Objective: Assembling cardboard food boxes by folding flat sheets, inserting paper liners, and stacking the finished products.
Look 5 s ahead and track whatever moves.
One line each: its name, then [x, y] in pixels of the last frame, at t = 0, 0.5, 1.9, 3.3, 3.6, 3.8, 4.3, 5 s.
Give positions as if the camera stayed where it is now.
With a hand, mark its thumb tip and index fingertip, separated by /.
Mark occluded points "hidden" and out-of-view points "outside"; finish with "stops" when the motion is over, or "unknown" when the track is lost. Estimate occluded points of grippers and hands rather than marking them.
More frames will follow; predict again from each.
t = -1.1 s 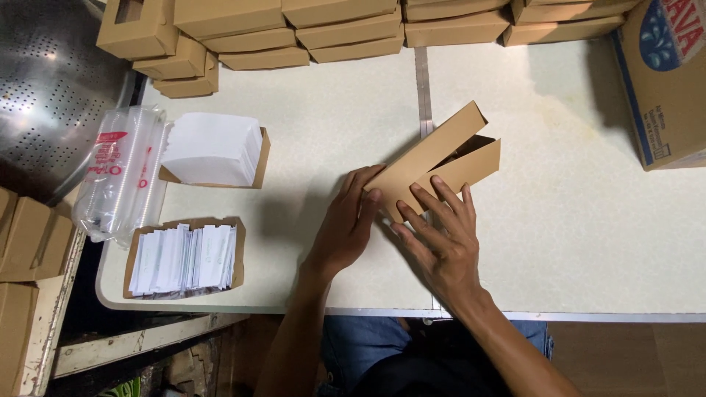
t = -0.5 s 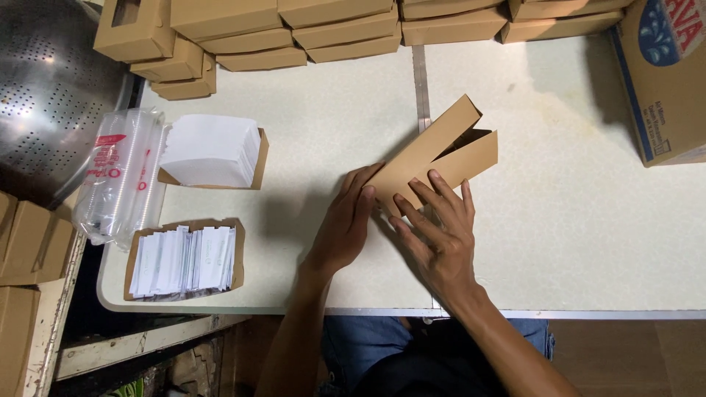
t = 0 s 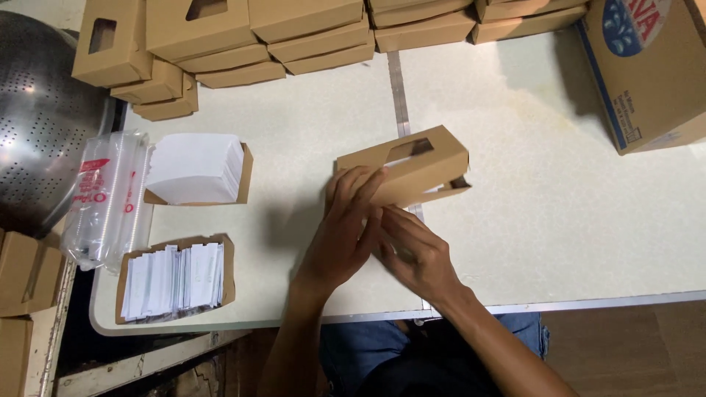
brown cardboard food box with window: [404, 170] [409, 161] [479, 171] [441, 187] [439, 177] [440, 182] [431, 182] [567, 19]
left hand: [379, 209]/[387, 170] [374, 208]/[388, 163] [467, 169]/[472, 116] [446, 208]/[444, 157] [384, 203]/[398, 161] [391, 194]/[408, 176] [355, 184]/[387, 195] [414, 84]/[437, 81]
right hand: [373, 242]/[372, 224] [400, 232]/[389, 229] [490, 160]/[489, 146] [485, 212]/[487, 149] [502, 208]/[502, 156] [492, 205]/[486, 172] [502, 180]/[486, 162] [596, 49]/[569, 73]

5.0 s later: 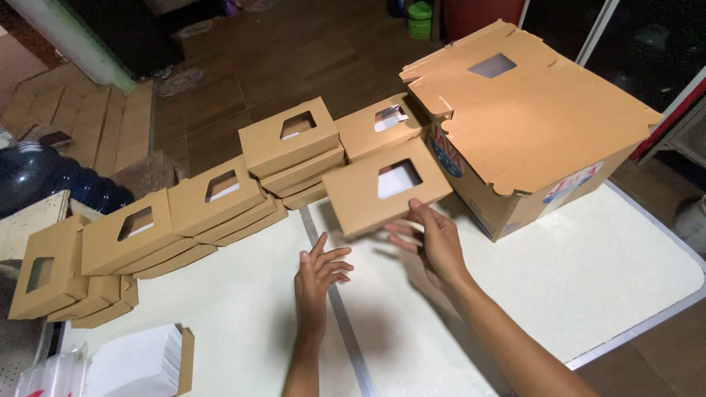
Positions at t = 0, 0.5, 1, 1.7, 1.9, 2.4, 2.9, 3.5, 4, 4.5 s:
brown cardboard food box with window: [387, 186] [395, 143] [427, 53] [371, 108] [370, 112] [372, 116] [371, 116] [373, 112] stops
left hand: [301, 252]/[327, 235] [319, 253]/[323, 237] [302, 184]/[289, 161] [268, 178]/[269, 142] [267, 178]/[267, 141] [268, 178]/[268, 144] [269, 180]/[270, 145] [274, 176]/[272, 144] [278, 173]/[275, 139] [300, 219]/[282, 165]
right hand: [412, 201]/[406, 216] [418, 155]/[411, 176] [446, 82]/[480, 74] [394, 106]/[427, 99] [394, 113]/[432, 92] [361, 156]/[350, 127] [366, 150]/[353, 128] [366, 143]/[352, 121] [372, 138]/[355, 119] [461, 150]/[470, 141]

